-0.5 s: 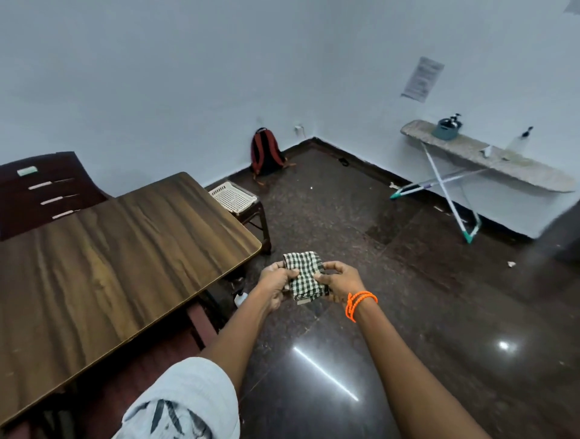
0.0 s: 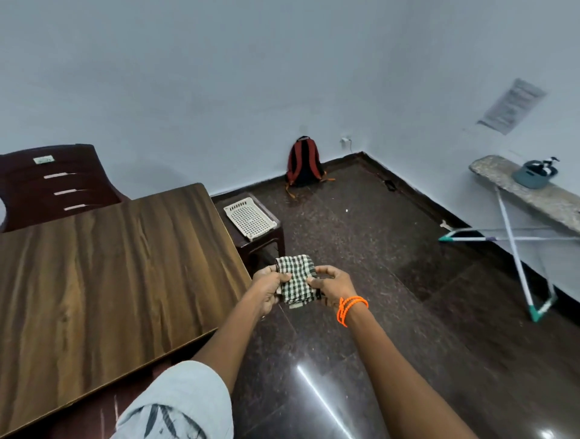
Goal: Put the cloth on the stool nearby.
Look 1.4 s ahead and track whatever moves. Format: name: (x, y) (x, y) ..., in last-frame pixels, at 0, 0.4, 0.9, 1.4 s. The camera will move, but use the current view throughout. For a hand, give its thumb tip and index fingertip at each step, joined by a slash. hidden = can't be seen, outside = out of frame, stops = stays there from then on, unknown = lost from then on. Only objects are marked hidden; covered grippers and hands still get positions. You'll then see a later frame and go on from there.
black and white checkered cloth: (297, 279) (293, 222) (271, 198) (260, 209)
left hand: (291, 281)/(292, 272) (287, 223)/(287, 216) (262, 191)/(264, 196) (254, 208)/(253, 209)
right hand: (305, 283)/(310, 276) (300, 223)/(301, 219) (275, 197)/(274, 194) (264, 210)/(265, 205)

